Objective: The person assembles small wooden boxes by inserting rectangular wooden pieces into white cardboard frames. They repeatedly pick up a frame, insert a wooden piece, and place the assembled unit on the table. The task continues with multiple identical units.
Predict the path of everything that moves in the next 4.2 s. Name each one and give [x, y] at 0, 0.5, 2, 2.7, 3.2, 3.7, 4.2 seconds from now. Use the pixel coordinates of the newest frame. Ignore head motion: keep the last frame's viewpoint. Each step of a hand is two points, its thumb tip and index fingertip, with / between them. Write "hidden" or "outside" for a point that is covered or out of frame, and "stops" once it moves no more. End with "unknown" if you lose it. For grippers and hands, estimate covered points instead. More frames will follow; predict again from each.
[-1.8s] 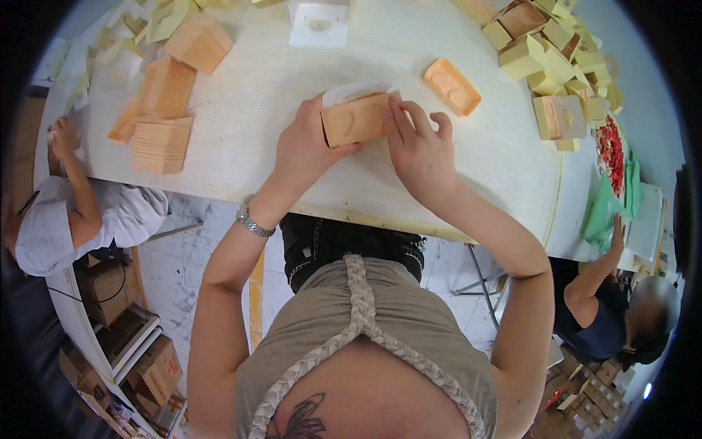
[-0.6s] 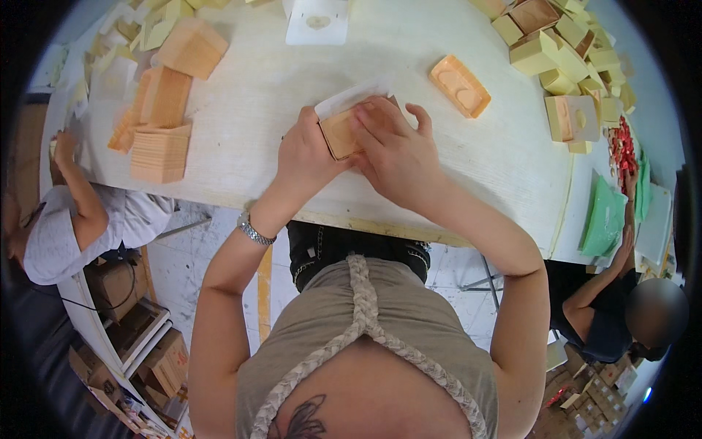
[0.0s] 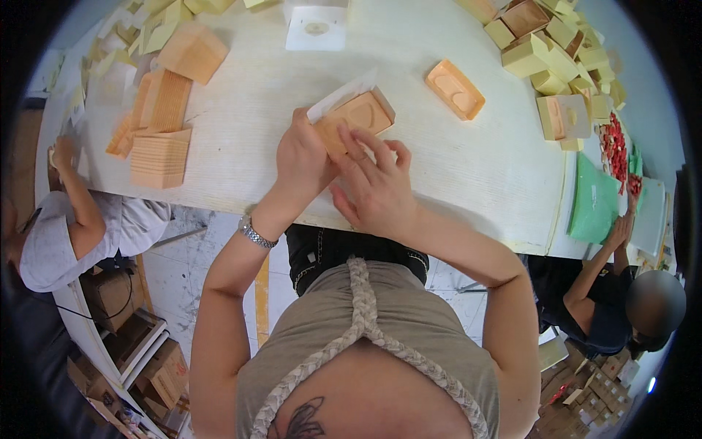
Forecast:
yellow and white cardboard box: [351, 113] [354, 121] [487, 35] stops
wood-colored insert tray: [354, 122] [347, 131] [480, 35] stops
yellow and white cardboard box: [317, 24] [317, 24] [321, 102] [340, 107] [349, 104] [349, 108] [354, 109]
wood-colored insert tray: [455, 90] [455, 90] [421, 144] [343, 124] [350, 115] [351, 117] [357, 117]
left hand: [347, 147]/[317, 109] [351, 149]/[323, 111] [307, 130]/[273, 90] [348, 154]/[322, 89] [347, 154]/[317, 91] [351, 149]/[320, 109] [347, 151]/[324, 99]
right hand: [339, 183]/[343, 143] [353, 162]/[359, 121] [429, 142]/[431, 124] [371, 138]/[352, 120] [337, 151]/[324, 128] [392, 130]/[376, 97] [367, 150]/[347, 125]

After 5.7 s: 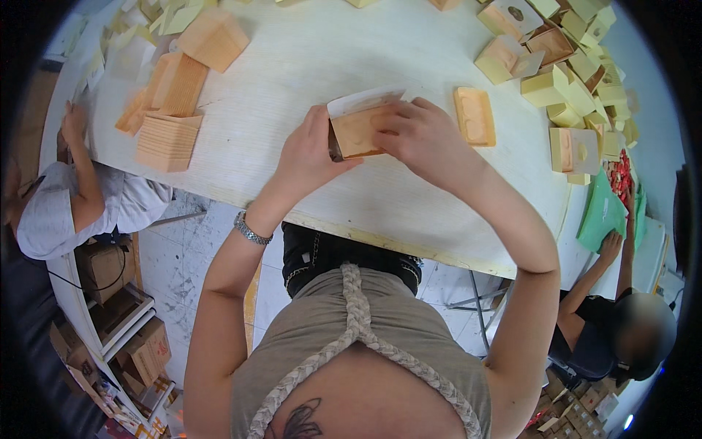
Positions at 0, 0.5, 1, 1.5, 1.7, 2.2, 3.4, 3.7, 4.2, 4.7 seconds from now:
yellow and white cardboard box: [366, 122] [371, 125] [530, 132] stops
wood-colored insert tray: [366, 132] [369, 133] [557, 83] hidden hidden hidden hidden hidden hidden hidden
wood-colored insert tray: [475, 116] [475, 116] [470, 118] [474, 118] [471, 125] [423, 144] [372, 76] stops
yellow and white cardboard box: outside outside outside outside outside [365, 33] [375, 67] stops
stack of wood-colored trays: hidden hidden outside [387, 72] [375, 110] [360, 133] stops
left hand: [354, 160]/[334, 107] [355, 160]/[341, 105] outside [381, 110]/[388, 80] [370, 99]/[370, 70] [386, 75]/[387, 59] [369, 109]/[353, 37] [375, 106]/[347, 35] [375, 105]/[346, 41] [373, 101]/[350, 40]
right hand: [394, 145]/[388, 139] [392, 169]/[389, 164] [483, 140]/[497, 133] [466, 150]/[477, 150] [479, 153]/[480, 158] [433, 171]/[439, 132] [406, 88]/[383, 68] [404, 102]/[386, 76] [397, 83]/[401, 64] [416, 86]/[399, 67]

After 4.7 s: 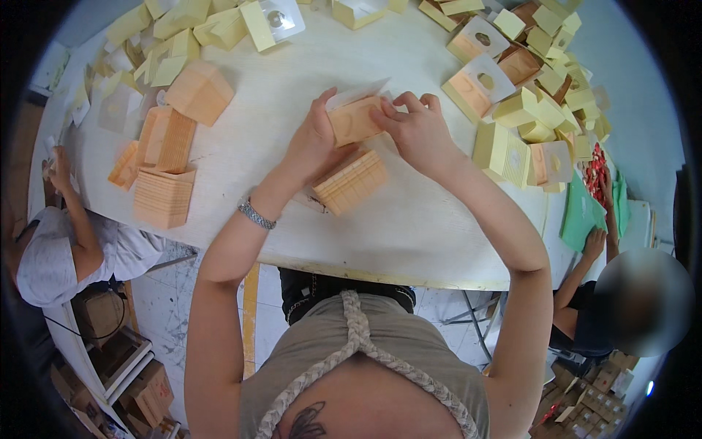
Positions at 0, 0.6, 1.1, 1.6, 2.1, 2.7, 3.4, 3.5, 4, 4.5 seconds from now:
yellow and white cardboard box: [478, 89] [478, 89] [478, 89] [478, 89] [478, 89] [514, 104] hidden hidden hidden hidden
wood-colored insert tray: [468, 94] [468, 94] [468, 94] [468, 94] [468, 94] [505, 109] hidden hidden hidden hidden
wood-colored insert tray: [356, 121] [356, 121] [353, 121] [352, 125] [347, 104] [400, 67] [446, 40] [455, 59] hidden hidden
yellow and white cardboard box: [358, 113] [357, 114] [354, 112] [355, 116] [342, 97] [391, 60] [431, 35] [442, 53] [452, 65] hidden
yellow and white cardboard box: [360, 10] [360, 10] [360, 10] [360, 10] [360, 10] [360, 10] [360, 10] [360, 10] [349, 9] [300, 2]
yellow and white cardboard box: [478, 42] [478, 42] [478, 42] [478, 42] [478, 42] [479, 45] [521, 76] stops
left hand: [354, 146]/[329, 89] [353, 147]/[329, 91] [354, 145]/[325, 88] [355, 150]/[330, 95] [345, 124]/[326, 77] [469, 100]/[487, 82] [419, 50]/[430, 47] [428, 64]/[442, 60] outside [270, 33]/[278, 18]
right hand: [394, 129]/[376, 113] [383, 123]/[374, 121] [384, 145]/[380, 132] [371, 135]/[375, 119] [394, 124]/[402, 97] [431, 19]/outside [512, 38]/[519, 21] [468, 5]/outside [436, 5]/outside outside

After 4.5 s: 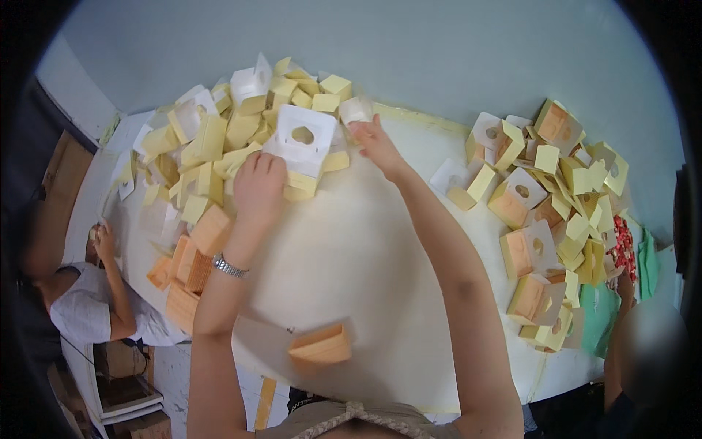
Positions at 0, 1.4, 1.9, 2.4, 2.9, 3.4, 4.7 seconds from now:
stack of wood-colored trays: [320, 346] [320, 346] [320, 346] [340, 296] [374, 277] [346, 301] [346, 301]
yellow and white cardboard box: [301, 148] [304, 231] [304, 231] [311, 230] [291, 256] [289, 277] [307, 287]
wood-colored insert tray: hidden hidden hidden hidden [403, 244] [364, 313] [314, 292]
yellow and white cardboard box: [355, 112] [372, 116] [353, 128] stops
left hand: [277, 179]/[281, 167] [269, 351]/[270, 352] [253, 328]/[249, 312] [313, 238]/[294, 205] [290, 257]/[275, 232] [304, 295]/[265, 243] [311, 313]/[291, 255]
right hand: [348, 132]/[354, 127] [370, 144]/[371, 141] [343, 310]/[334, 283] [364, 310]/[370, 279] [398, 288]/[400, 287] [356, 337]/[369, 325] [334, 313]/[322, 295]

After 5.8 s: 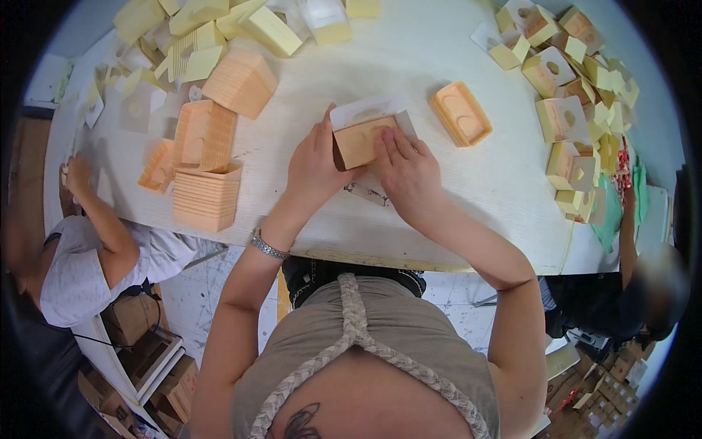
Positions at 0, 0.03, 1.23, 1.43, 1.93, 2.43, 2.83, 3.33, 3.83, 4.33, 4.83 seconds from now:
yellow and white cardboard box: [370, 131] [370, 131] [544, 74] stops
wood-colored insert tray: [366, 142] [367, 142] [528, 79] [550, 73] stops
yellow and white cardboard box: [276, 29] [276, 29] [278, 17] [272, 17] [364, 157] [363, 143] [363, 156] [365, 146] [366, 146] [368, 150] [425, 131]
wood-colored insert tray: hidden hidden [494, 88] [430, 135] [456, 162] [366, 151] [368, 160] [364, 148] [368, 147] [371, 152] [412, 132]
left hand: [363, 168]/[332, 104] [364, 168]/[332, 104] [298, 51]/[295, 22] [272, 35]/[273, 19] [360, 194]/[346, 163] [353, 183]/[332, 126] [353, 188]/[341, 136] [354, 184]/[335, 140] [355, 179]/[334, 143] [351, 181]/[333, 137] [338, 121]/[325, 73]
right hand: [391, 166]/[383, 137] [390, 166]/[383, 138] [475, 112]/[489, 117] [446, 138]/[446, 131] [446, 192]/[450, 155] [396, 165]/[380, 145] [397, 180]/[372, 171] [404, 170]/[394, 148] [395, 163]/[387, 139] [361, 183]/[360, 148] [403, 174]/[388, 151]

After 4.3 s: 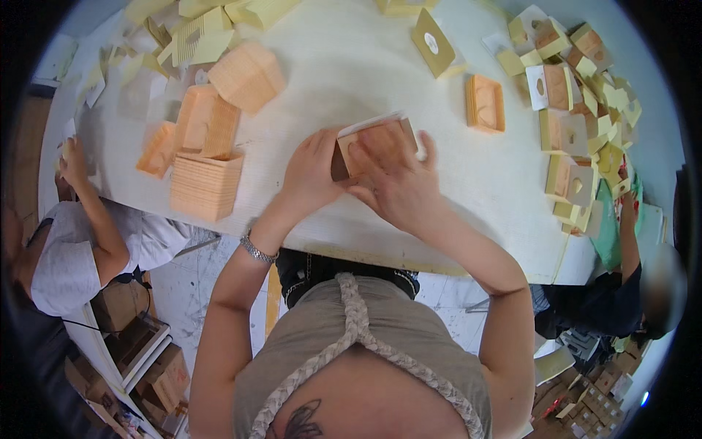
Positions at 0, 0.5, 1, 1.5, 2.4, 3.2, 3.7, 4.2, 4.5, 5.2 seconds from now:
yellow and white cardboard box: [374, 146] [431, 131] [632, 153] hidden hidden hidden hidden hidden hidden hidden
wood-colored insert tray: [375, 148] [417, 131] hidden hidden hidden hidden hidden hidden hidden hidden
yellow and white cardboard box: [438, 45] [438, 45] [418, 58] [349, 121] [375, 136] [381, 144] [379, 145] [373, 148] [374, 152] [379, 151]
wood-colored insert tray: hidden hidden [489, 109] [426, 161] [415, 173] [378, 153] stops
left hand: [353, 176]/[337, 130] [344, 115]/[335, 65] [388, 47]/[382, 44] [347, 147]/[292, 81] [362, 178]/[338, 98] [359, 178]/[350, 102] [362, 179]/[350, 107] [362, 177]/[347, 109] [358, 180]/[343, 111] [364, 182]/[349, 111]
right hand: [362, 179]/[365, 144] [405, 173]/[392, 148] [470, 137]/[475, 136] [442, 165]/[448, 162] [426, 195]/[415, 160] [412, 179]/[399, 157] [416, 170]/[408, 143] [403, 170]/[399, 146] [413, 173]/[398, 149] [416, 191]/[415, 177]

